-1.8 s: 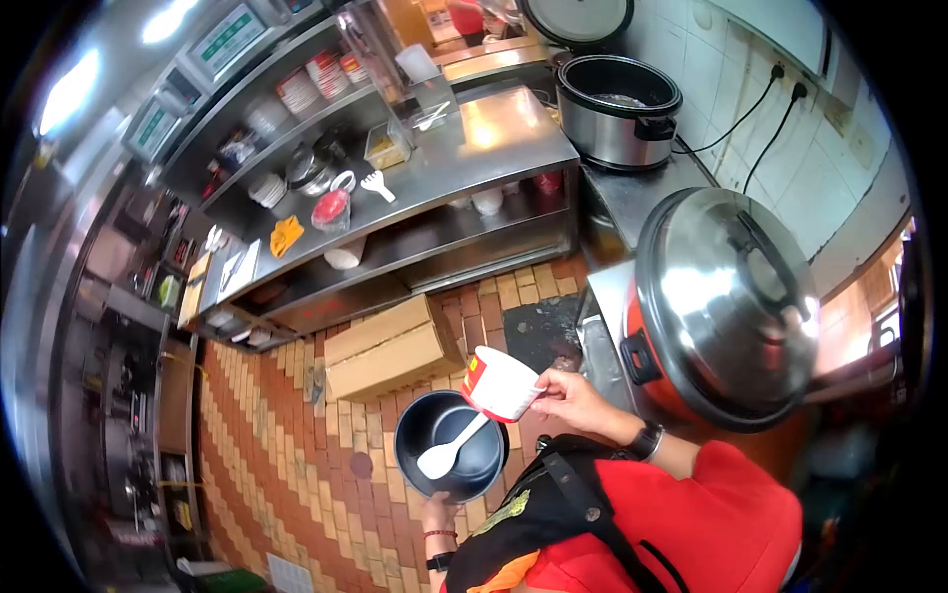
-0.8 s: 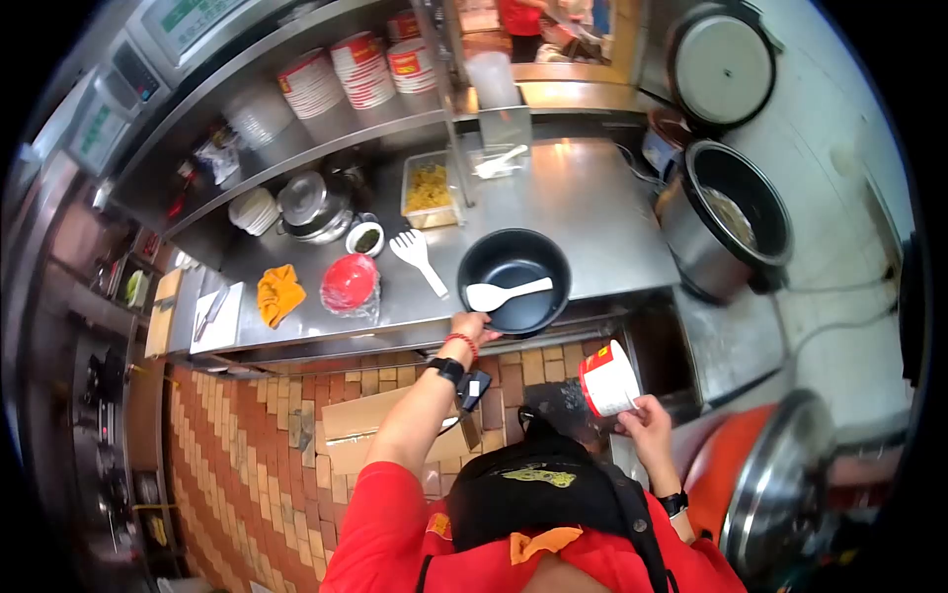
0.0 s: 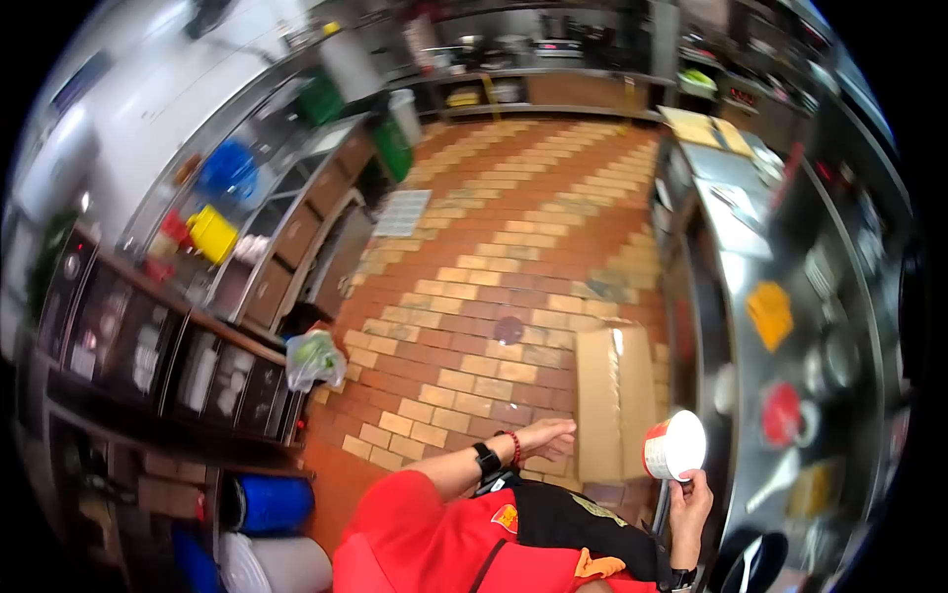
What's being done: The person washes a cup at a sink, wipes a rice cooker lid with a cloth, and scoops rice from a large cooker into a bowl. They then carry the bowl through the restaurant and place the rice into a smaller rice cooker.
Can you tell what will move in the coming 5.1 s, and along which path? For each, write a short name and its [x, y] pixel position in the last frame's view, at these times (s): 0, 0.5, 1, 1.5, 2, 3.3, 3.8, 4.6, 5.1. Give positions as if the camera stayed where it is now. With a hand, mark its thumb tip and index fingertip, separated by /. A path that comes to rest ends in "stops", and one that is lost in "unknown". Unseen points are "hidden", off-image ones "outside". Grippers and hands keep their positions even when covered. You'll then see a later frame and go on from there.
red and white paper cup: [674, 446] [413, 311] [345, 228] [295, 212] [282, 183] [283, 174] stops
left hand: [573, 424]/[573, 422] [384, 325]/[402, 325] [331, 237]/[345, 240] [285, 216]/[295, 218] [274, 187]/[281, 188] [279, 176]/[281, 179] stops
right hand: [677, 480]/[685, 476] [432, 321]/[428, 312] [359, 223]/[355, 220] [309, 181]/[300, 178] [305, 157]/[304, 156] [291, 171]/[287, 175] [288, 175]/[281, 180] [292, 177]/[293, 179] [296, 174]/[295, 177]

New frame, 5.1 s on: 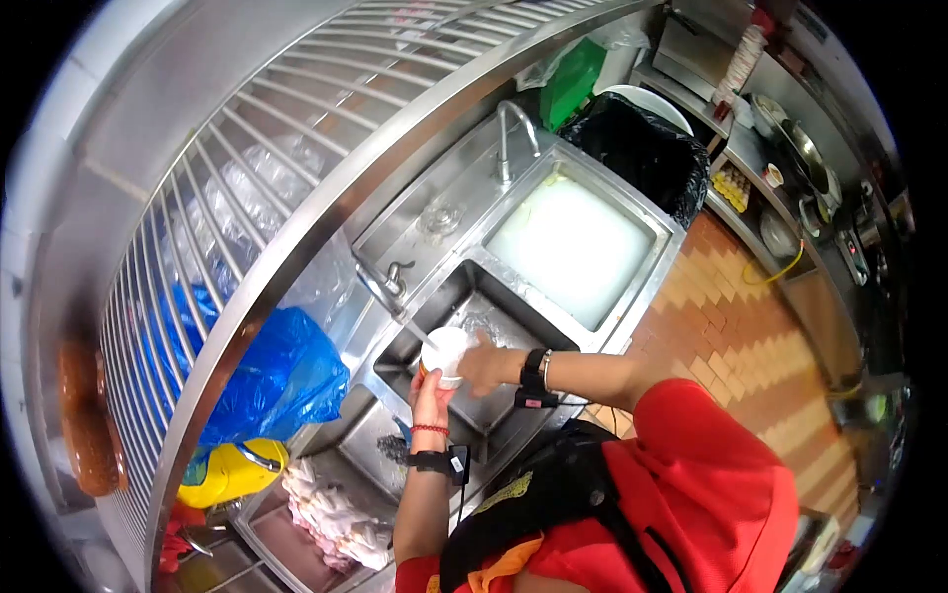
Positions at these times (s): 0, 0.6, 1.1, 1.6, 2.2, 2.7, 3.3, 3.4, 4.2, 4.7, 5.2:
red and white paper cup: [446, 354] [465, 354] [440, 361] [403, 511] [406, 552] [369, 586] outside outside outside outside hidden
blue plastic bag: [267, 371] [267, 371] [267, 371] [267, 371] [267, 371] [267, 371] [263, 398] [280, 382] [427, 501] outside outside
left hand: [436, 361]/[438, 352] [436, 356]/[446, 352] [443, 397]/[410, 372] [434, 520]/[392, 523] [440, 547]/[405, 558] [394, 579]/[367, 584] outside outside outside outside unknown
right hand: [482, 385]/[471, 363] [477, 312]/[466, 305] [450, 265]/[445, 266] [404, 261]/[405, 247] [375, 217]/[382, 233] [380, 349]/[366, 334] [336, 474]/[338, 469] [378, 460]/[376, 454] [518, 524]/[482, 524] outside outside

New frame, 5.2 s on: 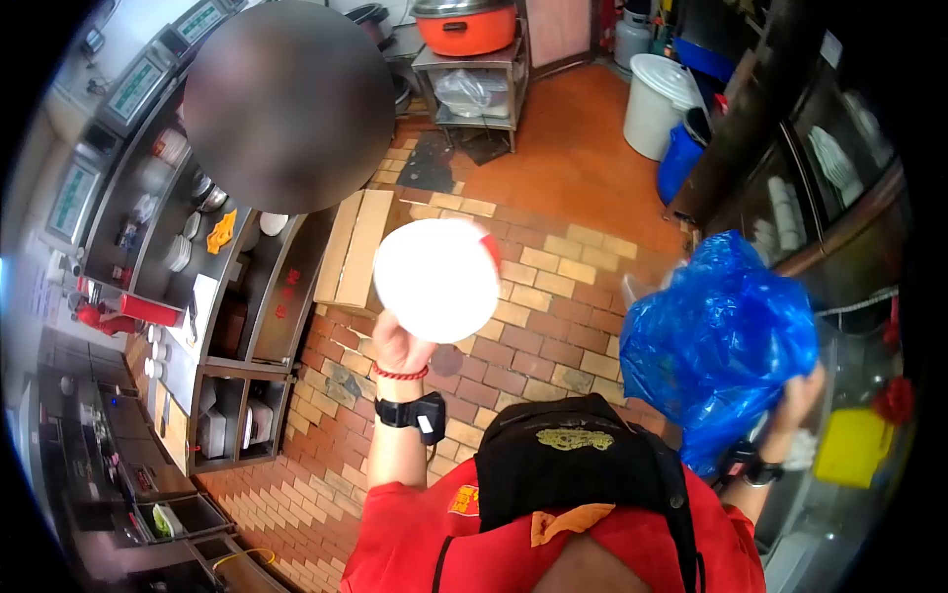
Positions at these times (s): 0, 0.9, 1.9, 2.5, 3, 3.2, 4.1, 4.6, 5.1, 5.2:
red and white paper cup: [437, 279] [412, 193] [311, 130] [275, 146] stops
blue plastic bag: [717, 344] [563, 112] [481, 75] [420, 70] [385, 71] [383, 73] [378, 74] [389, 71] stops
left hand: [416, 297]/[431, 247] [400, 199]/[399, 206] [306, 134]/[310, 138] [268, 150]/[273, 153] [333, 109]/[336, 118] [358, 73]/[361, 85] [343, 83]/[340, 87] [339, 77]/[341, 77] [361, 60]/[362, 59] [359, 62]/[361, 63]
right hand: [789, 356]/[786, 337] [573, 71]/[559, 68] [472, 47]/[467, 48] [420, 46]/[418, 48] [388, 43]/[382, 45] [394, 44]/[387, 45] [400, 40]/[399, 39] [423, 24]/[420, 24] [410, 26]/[409, 27] [405, 32]/[407, 30]

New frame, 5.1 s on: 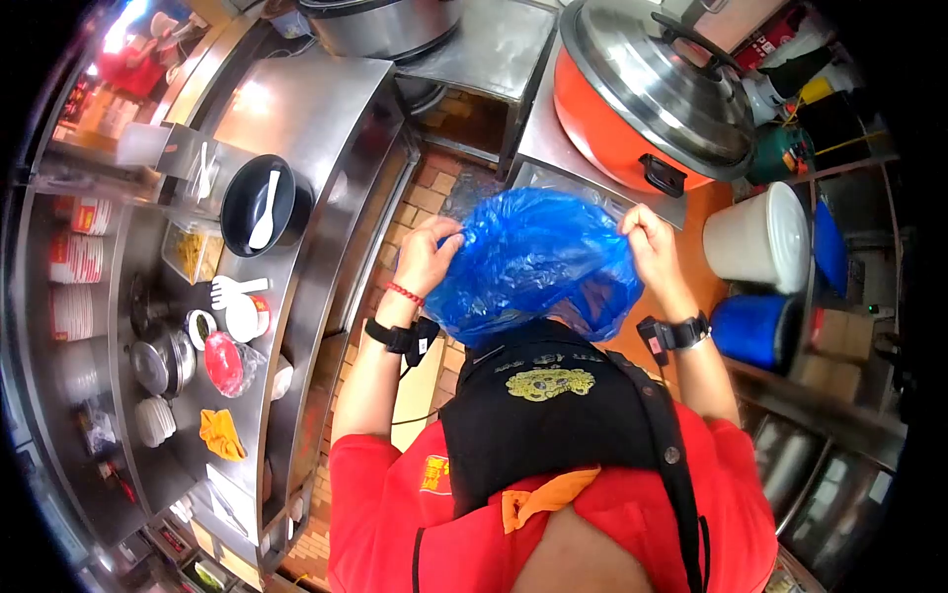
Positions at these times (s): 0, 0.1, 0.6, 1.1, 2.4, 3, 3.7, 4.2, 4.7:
blue plastic bag: [533, 264] [530, 265] [518, 242] [501, 207] [459, 247] [507, 252] [535, 257] [495, 263] [517, 266]
left hand: [456, 235]/[455, 221] [444, 222]/[446, 216] [504, 253]/[485, 202] [403, 233]/[393, 190] [327, 290]/[333, 261] [300, 305]/[302, 277] [482, 206]/[487, 187] [409, 208]/[412, 205] [484, 263]/[523, 210]
right hand: [631, 228]/[629, 230] [614, 246]/[617, 229] [572, 228]/[572, 219] [651, 209]/[646, 189] [614, 215]/[584, 218] [669, 218]/[672, 207] [635, 283]/[645, 186] [546, 297]/[534, 282] [558, 285]/[549, 270]

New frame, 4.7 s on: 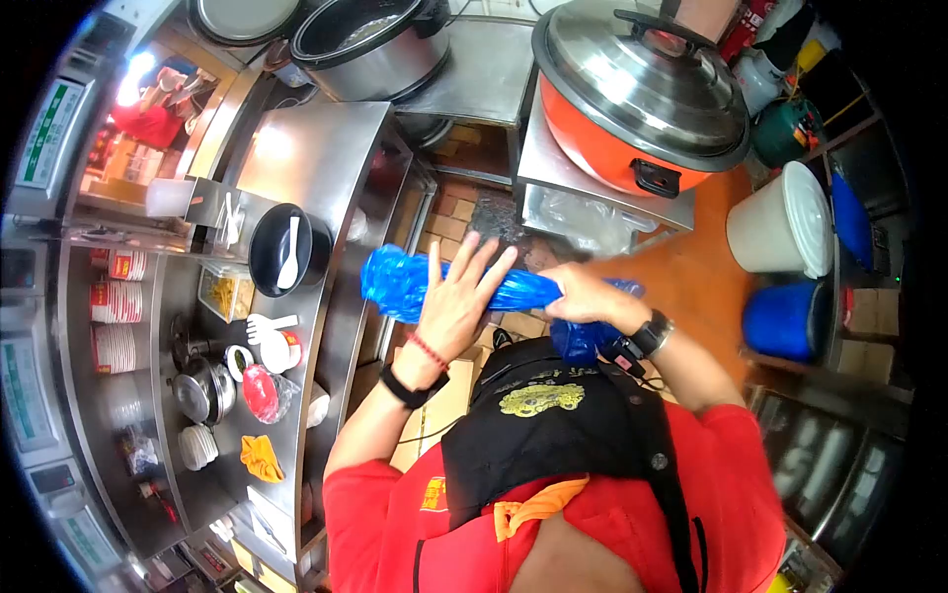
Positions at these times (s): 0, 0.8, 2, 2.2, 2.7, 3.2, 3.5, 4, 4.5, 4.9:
blue plastic bag: [507, 291] [525, 286] [515, 267] [525, 323] [527, 266] [525, 275] [538, 308] [527, 275] [540, 296] [529, 255]
left hand: [471, 291]/[496, 239] [474, 281]/[477, 272] [482, 219]/[491, 222] [531, 288]/[532, 295] [510, 253]/[509, 244] [505, 249]/[510, 254] [528, 305]/[534, 300] [515, 274]/[519, 249] [518, 283]/[519, 256] [515, 267]/[515, 257]
right hand: [547, 304]/[538, 290] [577, 301]/[572, 281] [532, 339]/[525, 326] [550, 299]/[551, 292] [516, 280]/[513, 276] [523, 287]/[519, 270] [541, 295]/[537, 288] [534, 276]/[534, 261] [546, 262]/[546, 248] [524, 289]/[527, 269]

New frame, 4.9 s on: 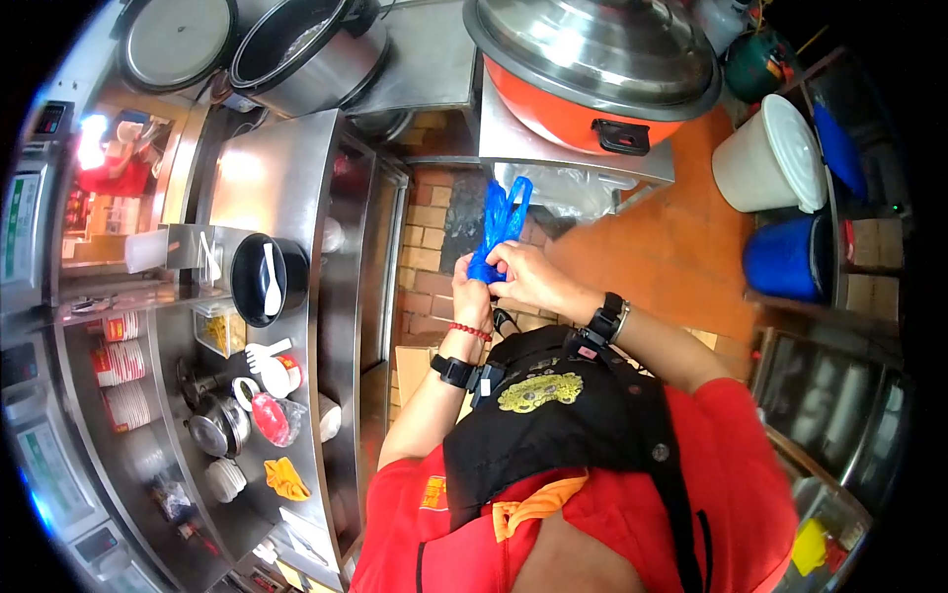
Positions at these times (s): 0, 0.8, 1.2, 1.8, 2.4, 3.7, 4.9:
blue plastic bag: [495, 245] [482, 272] [393, 293] [249, 289] [184, 292] [141, 214] hidden
left hand: [483, 258]/[482, 248] [476, 252]/[462, 231] [393, 277]/[367, 259] [267, 281]/[251, 282] [207, 284]/[194, 287] [299, 346]/[307, 347] [297, 383]/[304, 381]
right hand: [494, 281]/[493, 261] [500, 259]/[492, 235] [407, 295]/[400, 280] [243, 275]/[245, 265] [181, 238]/[184, 239] [157, 206]/[160, 201] [233, 270]/[230, 272]

